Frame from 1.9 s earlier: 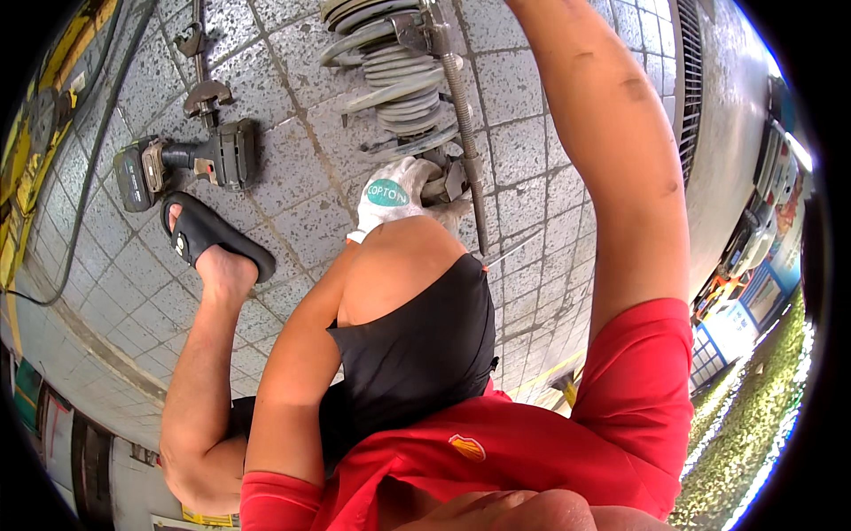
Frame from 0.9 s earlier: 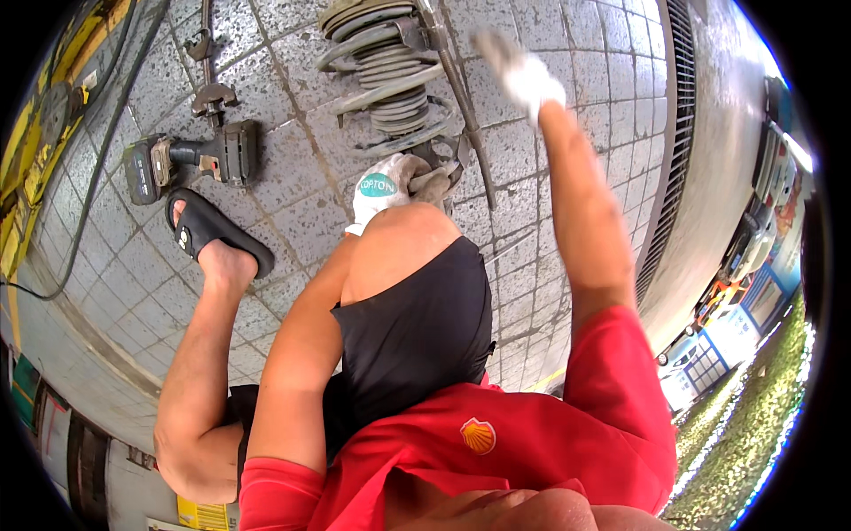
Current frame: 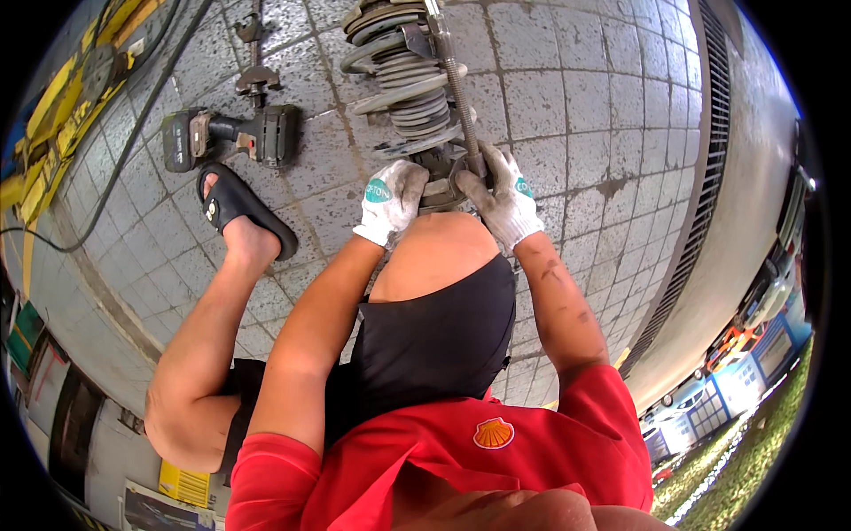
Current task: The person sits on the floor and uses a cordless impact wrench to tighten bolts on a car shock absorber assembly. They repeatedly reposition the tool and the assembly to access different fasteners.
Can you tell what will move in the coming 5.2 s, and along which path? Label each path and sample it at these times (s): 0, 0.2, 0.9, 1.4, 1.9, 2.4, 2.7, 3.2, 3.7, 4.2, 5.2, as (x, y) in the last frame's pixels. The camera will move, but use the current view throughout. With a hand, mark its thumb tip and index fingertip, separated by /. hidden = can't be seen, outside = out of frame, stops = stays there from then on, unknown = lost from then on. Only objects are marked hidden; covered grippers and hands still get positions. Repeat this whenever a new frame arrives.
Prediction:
shock absorber strut with coil spring: (423, 122) (414, 123) (438, 109) (437, 50) (446, 63) (439, 110) (440, 100) (439, 114) (424, 113) stops
threaded spring compressor with chrome socket: (452, 73) (440, 79) (492, 84) (491, 46) (496, 72) (481, 134) (484, 120) (476, 122) (462, 119) (475, 108) (463, 97)
left hand: (425, 178)/(422, 174) (435, 195)/(423, 179) (478, 159)/(447, 153) (467, 97)/(453, 76) (429, 98)/(429, 77) (399, 164)/(416, 119) (420, 146)/(411, 106) (415, 152)/(397, 97) (403, 150)/(359, 92) (393, 139)/(362, 89) (402, 130)/(372, 79)
right hand: (461, 179)/(475, 149) (447, 178)/(463, 146) (474, 135)/(495, 110) (471, 68)/(508, 62) (441, 89)/(482, 92) (410, 150)/(430, 143) (508, 144)/(505, 141) (590, 91)/(582, 118) (585, 93)/(577, 106) (593, 92)/(575, 92) (586, 83)/(573, 91)

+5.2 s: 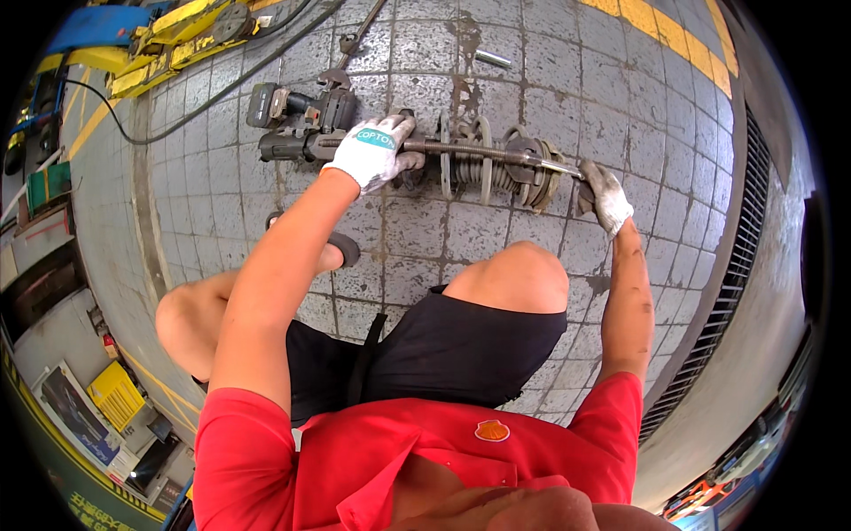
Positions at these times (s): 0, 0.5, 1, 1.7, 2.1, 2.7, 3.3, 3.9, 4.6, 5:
shock absorber strut with coil spring: (439, 159) (436, 165) (442, 164) (387, 148) (421, 155) (448, 168) (436, 163) stops
threaded spring compressor with chrome socket: (472, 151) (465, 152) (457, 146) (446, 145) (451, 147) (467, 145) (465, 140) (467, 148) stops
cordless impact wrench: (302, 105) (302, 105) (302, 105) (327, 87) (380, 58) (596, 118) (632, 235) (615, 231) (603, 230) (605, 233)
left hand: (416, 160)/(409, 117) (417, 160)/(410, 123) (428, 161)/(433, 134) (435, 143)/(443, 132) (429, 153)/(440, 132) (425, 162)/(430, 129) (407, 178)/(416, 129) (406, 180)/(420, 133) (400, 176)/(416, 130) (397, 174)/(413, 129)
right hand: (583, 164)/(575, 174) (584, 161)/(577, 177) (447, 82)/(449, 75) (330, 93)/(326, 92) (374, 62)/(373, 52) (600, 128)/(588, 98) (633, 217)/(628, 200) (609, 219)/(602, 206) (593, 224)/(589, 209) (594, 224)/(588, 208)

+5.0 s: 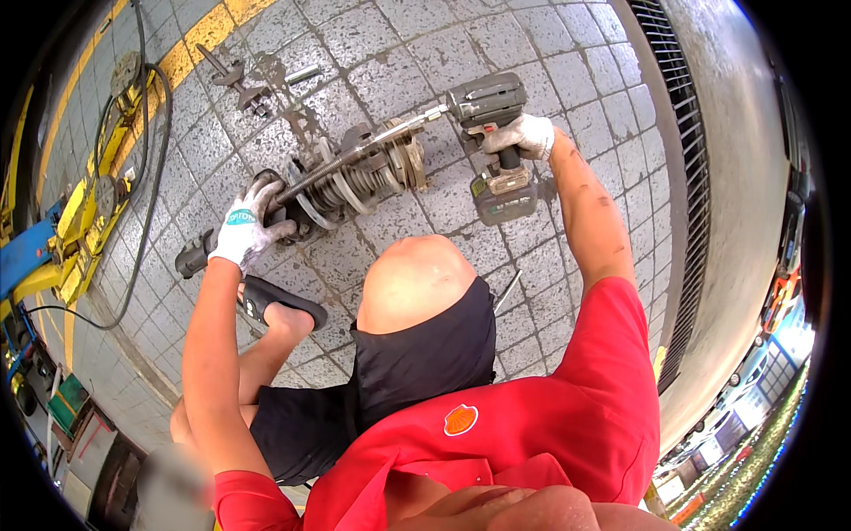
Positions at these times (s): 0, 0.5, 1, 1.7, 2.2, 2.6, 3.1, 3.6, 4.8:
shock absorber strut with coil spring: (319, 199) (317, 202) (317, 204) (318, 204) (308, 208) (307, 208) (302, 208) (313, 206) (310, 209)
threaded spring compressor with chrome socket: (339, 162) (337, 174) (338, 173) (332, 178) (321, 194) (313, 206) (320, 214) (325, 206) (317, 194)
cordless impact wrench: (500, 146) (502, 158) (492, 163) (490, 165) (498, 178) (500, 193) (500, 196) (500, 193) (501, 211)
left hand: (287, 229)/(276, 184) (286, 231)/(277, 184) (286, 228)/(277, 182) (287, 220)/(282, 169) (394, 204)/(378, 144) (392, 211)/(385, 163) (387, 242)/(361, 212) (333, 203)/(293, 219) (400, 231)/(379, 233)
right hand: (484, 145)/(471, 135) (486, 162)/(472, 154) (483, 172)/(468, 157) (488, 174)/(473, 161) (492, 182)/(478, 170) (492, 207)/(481, 189) (489, 221)/(481, 205) (486, 216)/(480, 207) (482, 250)/(473, 237)

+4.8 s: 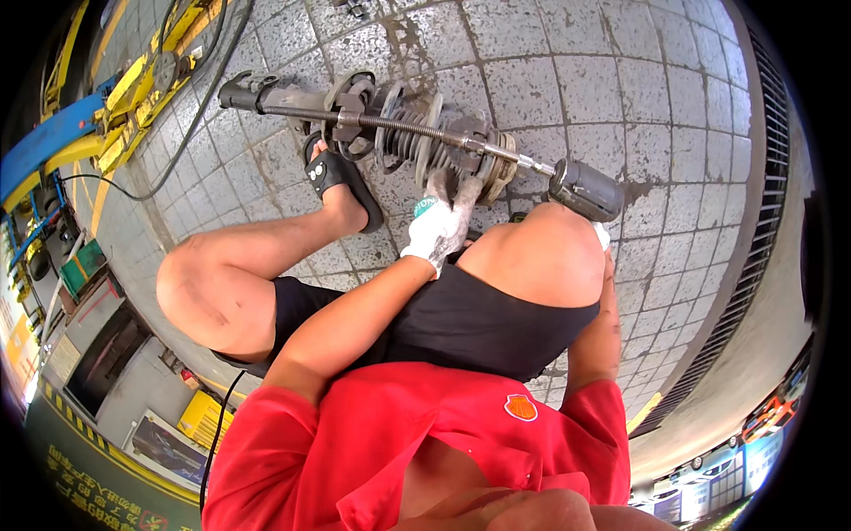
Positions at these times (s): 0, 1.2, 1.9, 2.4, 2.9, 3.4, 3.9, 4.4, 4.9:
shock absorber strut with coil spring: (388, 126) (387, 125) (387, 121) (391, 121) (388, 120) (388, 116) (390, 111) stops
threaded spring compressor with chrome socket: (406, 127) (406, 127) (406, 127) (406, 127) (406, 127) (406, 127) (406, 127) (406, 127) (408, 77)
cordless impact wrench: (582, 199) (581, 200) (577, 197) (578, 191) (572, 189) (575, 184) (574, 178) (570, 175) (566, 174)
left hand: (477, 180)/(452, 172) (472, 164)/(456, 174) (443, 190)/(416, 171) (395, 150)/(384, 147) (391, 149)/(382, 146) (396, 143)/(384, 141) (397, 134)/(385, 135) (398, 133)/(386, 131) (396, 131)/(380, 126)
right hand: (548, 228)/(544, 211) (549, 236)/(547, 220) (548, 237)/(546, 222) (555, 227)/(553, 212) (556, 214)/(554, 200) (556, 192)/(553, 180) (560, 182)/(559, 167) (557, 182)/(557, 165) (552, 180)/(551, 164)

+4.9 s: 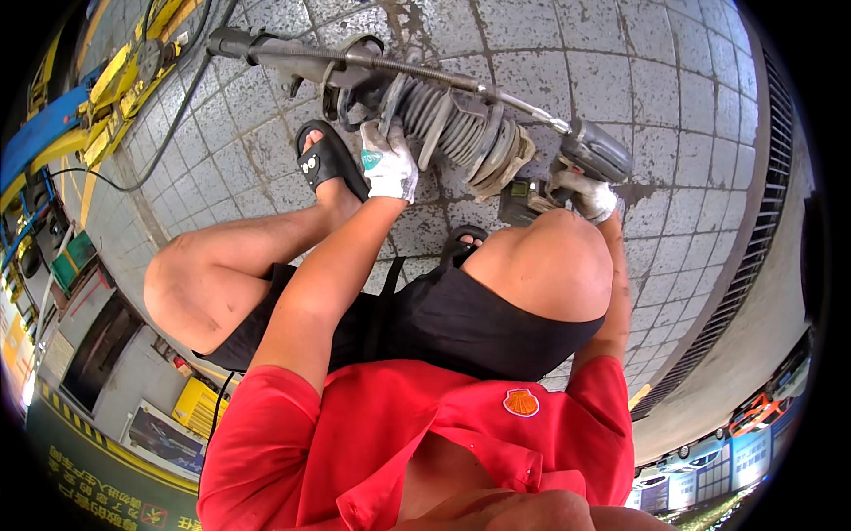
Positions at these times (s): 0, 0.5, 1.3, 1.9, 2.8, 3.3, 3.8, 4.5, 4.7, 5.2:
shock absorber strut with coil spring: (392, 100) (391, 91) (372, 96) (327, 157) stops
threaded spring compressor with chrome socket: (419, 72) (438, 49) (404, 50) (271, 140) (310, 181) (356, 155) (315, 182) (237, 221) (212, 251) (295, 230)
cordless impact wrench: (572, 173) (570, 164) (569, 158) (587, 209) (555, 253) (556, 245) (548, 266) (562, 288) (571, 296) (572, 293)
left hand: (396, 122)/(377, 115) (395, 133)/(393, 114) (397, 128)/(379, 122) (408, 189)/(397, 163) (386, 101)/(387, 55) (359, 93)/(366, 64) (359, 106)/(368, 84) (348, 129)/(353, 103) (368, 132)/(376, 108) (404, 133)/(408, 103)
right hand: (557, 179)/(557, 161) (556, 162)/(552, 147) (559, 140)/(558, 137) (571, 202)/(574, 187) (555, 228)/(558, 215) (560, 227)/(556, 211) (550, 247)/(551, 229) (560, 274)/(564, 255) (577, 283)/(579, 261) (579, 270)/(574, 257)

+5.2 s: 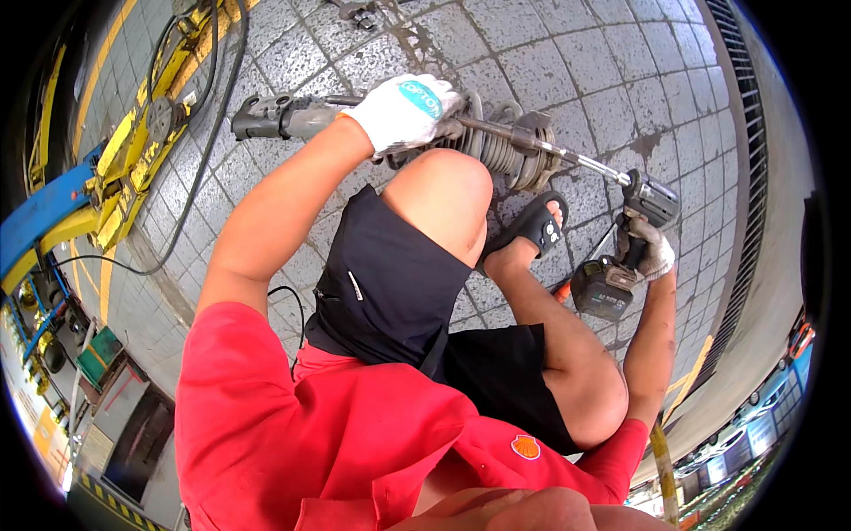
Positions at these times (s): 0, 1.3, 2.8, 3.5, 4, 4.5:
threaded spring compressor with chrome socket: (485, 126) (463, 135) stops
cordless impact wrench: (634, 246) (619, 235) (621, 246) (621, 210) (637, 229) (587, 255)
left hand: (456, 131)/(450, 106) (422, 138)/(423, 115) (444, 144)/(441, 118) (439, 144)/(433, 121) (434, 138)/(437, 113) (439, 144)/(442, 107)
right hand: (633, 221)/(624, 213) (618, 224)/(609, 210) (622, 228)/(611, 227) (619, 200)/(618, 191) (635, 220)/(637, 213) (559, 161)/(560, 120)

